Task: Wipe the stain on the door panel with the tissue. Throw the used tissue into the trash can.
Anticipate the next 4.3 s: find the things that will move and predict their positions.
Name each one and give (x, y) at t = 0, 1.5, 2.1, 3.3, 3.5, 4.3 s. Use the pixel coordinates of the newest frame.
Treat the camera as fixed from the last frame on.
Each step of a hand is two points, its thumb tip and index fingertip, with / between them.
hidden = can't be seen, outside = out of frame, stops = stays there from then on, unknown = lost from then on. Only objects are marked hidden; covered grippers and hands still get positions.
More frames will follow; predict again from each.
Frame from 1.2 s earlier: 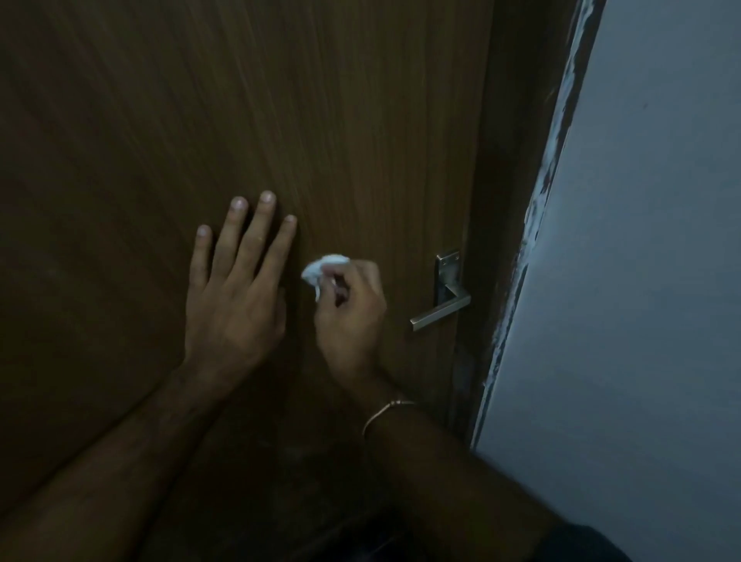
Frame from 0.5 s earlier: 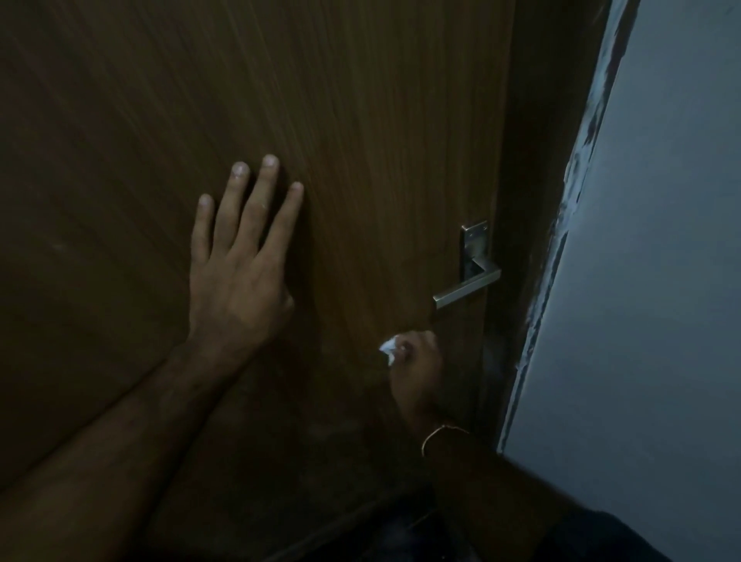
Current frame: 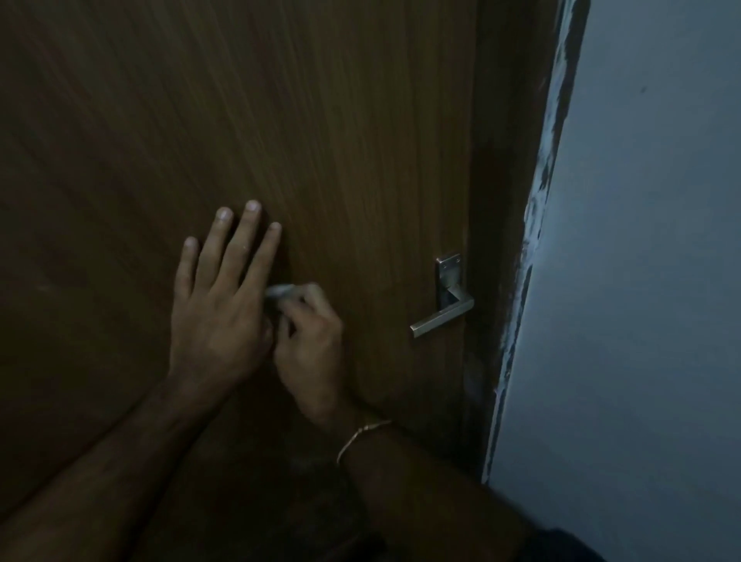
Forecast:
crumpled white tissue: (280, 293) (398, 237) (404, 278) (562, 432) (709, 552) outside
left hand: (265, 304)/(269, 222) (383, 252)/(383, 239) (381, 268)/(395, 260) (529, 402)/(555, 379) (682, 508)/(720, 497) outside
right hand: (282, 314)/(269, 303) (426, 230)/(410, 216) (417, 290)/(421, 263) (602, 434)/(596, 434) outside unknown

